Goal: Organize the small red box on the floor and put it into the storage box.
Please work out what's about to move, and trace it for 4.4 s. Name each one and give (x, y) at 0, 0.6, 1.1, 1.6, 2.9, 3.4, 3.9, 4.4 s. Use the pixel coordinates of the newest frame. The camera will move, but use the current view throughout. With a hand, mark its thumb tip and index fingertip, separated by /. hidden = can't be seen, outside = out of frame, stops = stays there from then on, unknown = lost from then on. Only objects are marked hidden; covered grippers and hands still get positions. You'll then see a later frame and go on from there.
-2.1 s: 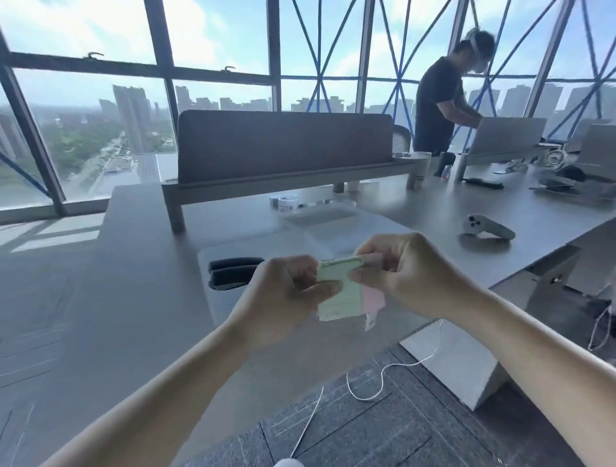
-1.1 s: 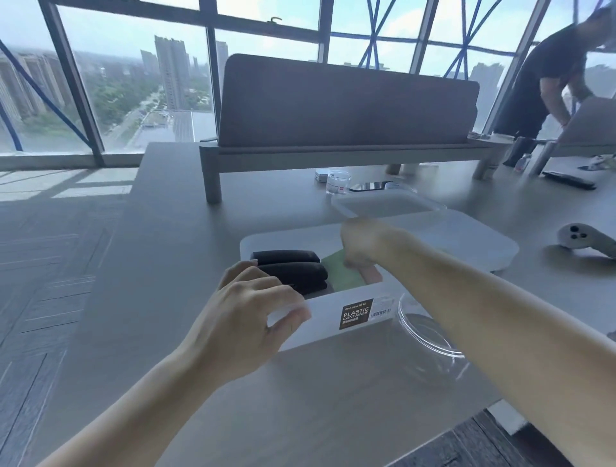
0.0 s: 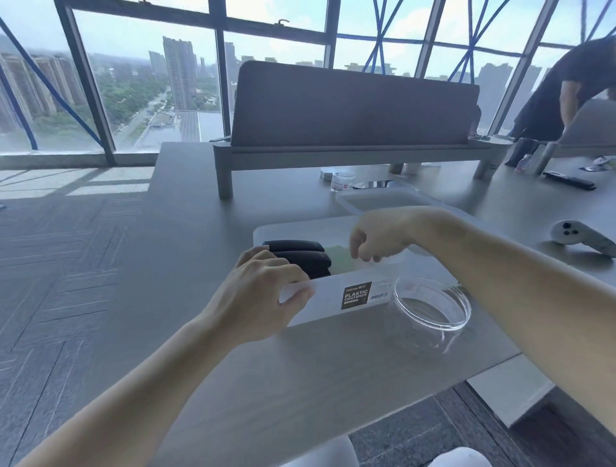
left hand: (312, 286)/(308, 289) outside outside outside outside outside outside outside
right hand: (365, 249)/(355, 261) outside unknown

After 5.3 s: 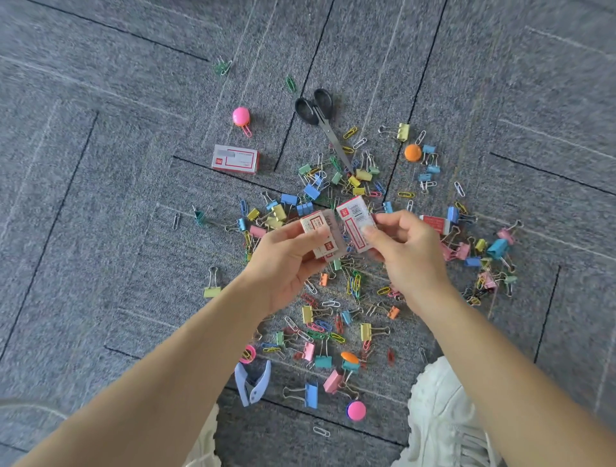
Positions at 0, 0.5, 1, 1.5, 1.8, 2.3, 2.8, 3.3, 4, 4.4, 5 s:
red and white staple box: hidden hidden hidden (214, 244) (208, 242) (236, 244) (271, 248) (267, 247) hidden hidden hidden
small red and white staple box: (319, 234) (298, 232) (277, 233) (199, 231) (194, 230) (223, 228) (260, 231) (251, 230) (280, 222) (303, 230) (326, 238)
red and white staple box: (357, 223) (326, 228) (295, 240) (218, 240) (214, 238) (240, 239) (272, 244) (268, 241) hidden hidden hidden
red and white staple box: (235, 159) (235, 159) (235, 159) (235, 159) (228, 160) (274, 179) (310, 186) (306, 194) (297, 231) (311, 236) (333, 249)
left hand: (327, 236)/(328, 229) (302, 231)/(312, 223) (281, 219)/(291, 206) (194, 219)/(211, 213) (190, 217)/(203, 210) (222, 217)/(233, 212) (262, 221)/(274, 216) (252, 220)/(266, 211) (281, 204)/(292, 197) (296, 206)/(308, 205) (325, 215)/(346, 242)
right hand: (362, 225)/(368, 221) (329, 227)/(336, 228) (289, 238)/(302, 242) (225, 179)/(226, 136) (236, 179)/(212, 159) (270, 187)/(264, 190) (325, 207)/(327, 203) (310, 189)/(323, 197) (297, 229)/(317, 255) (308, 263)/(317, 244) (318, 274)/(339, 212)

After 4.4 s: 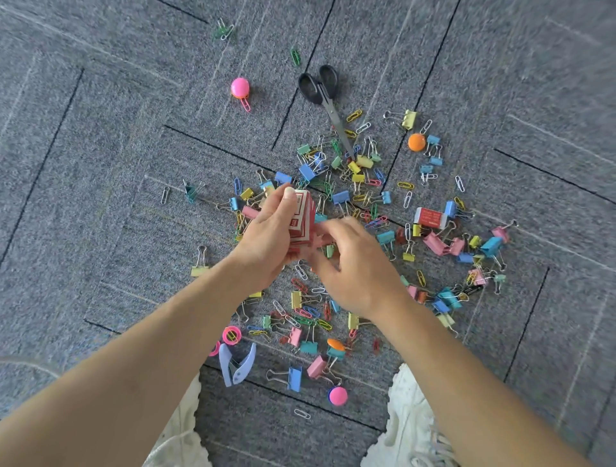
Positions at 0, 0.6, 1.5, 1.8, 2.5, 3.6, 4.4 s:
small red and white staple box: (298, 214) (322, 224) (332, 223) (325, 222) (326, 221) hidden hidden
red and white staple box: (306, 221) (328, 236) hidden hidden hidden hidden hidden
small red and white staple box: (430, 219) (430, 219) (416, 217) (404, 220) (392, 223) hidden hidden
left hand: (293, 188)/(306, 189) (322, 200)/(341, 230) (336, 211)/(334, 179) (330, 205)/(346, 195) (330, 275)/(340, 211) unknown
right hand: (302, 248)/(312, 230) (312, 260)/(337, 198) (412, 227)/(413, 204) (395, 225)/(402, 208) (384, 227)/(393, 208) unknown

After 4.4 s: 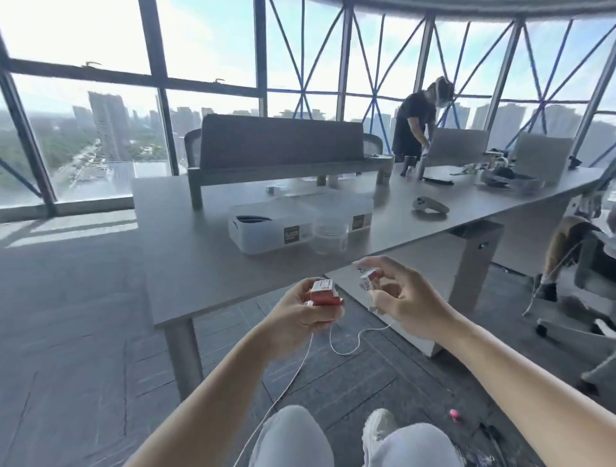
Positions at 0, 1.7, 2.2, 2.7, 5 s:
small red and white staple box: (323, 289) (283, 196) (287, 205) (288, 209) (295, 204)
small red and white staple box: (370, 279) (298, 193) (299, 194) hidden hidden
left hand: (343, 319)/(334, 291) (290, 213)/(283, 196) (290, 222)/(284, 204) (281, 220)/(276, 211) unknown
right hand: (372, 296)/(350, 269) (300, 201)/(291, 201) (300, 204)/(295, 209) (298, 212)/(302, 209) (305, 207)/(297, 213)

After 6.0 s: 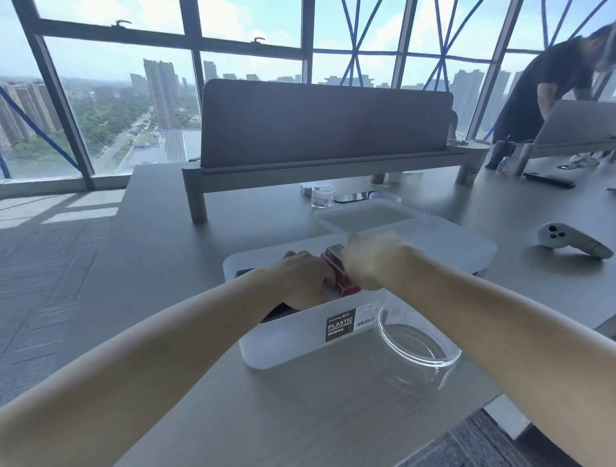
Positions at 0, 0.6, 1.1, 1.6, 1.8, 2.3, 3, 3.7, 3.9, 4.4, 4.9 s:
small red and white staple box: (337, 258) (347, 259) (347, 259) hidden hidden hidden hidden (341, 260) (343, 258) (321, 265) (325, 271)
small red and white staple box: hidden hidden (365, 232) (319, 271) (315, 279) (328, 286) (325, 281) (322, 276) stops
left hand: (325, 288)/(323, 293) (324, 282)/(327, 268) (323, 263)/(328, 262) (273, 262)/(271, 243) (275, 266)/(269, 244) (278, 270)/(271, 250) stops
right hand: (362, 266)/(354, 264) (362, 239)/(342, 245) (352, 238)/(345, 242) (314, 278)/(313, 270) (325, 280)/(333, 275) (324, 287)/(313, 284) (324, 283)/(315, 279) (347, 282)/(320, 246) (351, 280)/(324, 247) (321, 290)/(298, 255) (325, 284)/(304, 263)

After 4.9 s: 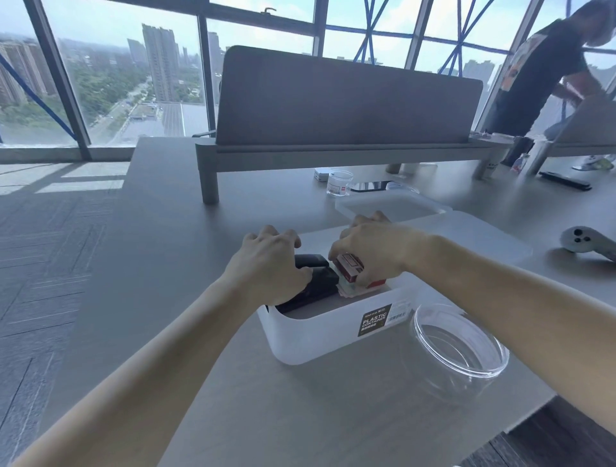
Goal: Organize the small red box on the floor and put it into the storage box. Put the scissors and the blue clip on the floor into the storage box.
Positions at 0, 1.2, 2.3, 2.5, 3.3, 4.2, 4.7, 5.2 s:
left hand: (309, 262)/(298, 237) (309, 262)/(299, 238) outside outside outside outside outside outside
right hand: (350, 279)/(327, 255) (377, 277)/(348, 256) outside outside outside outside outside outside

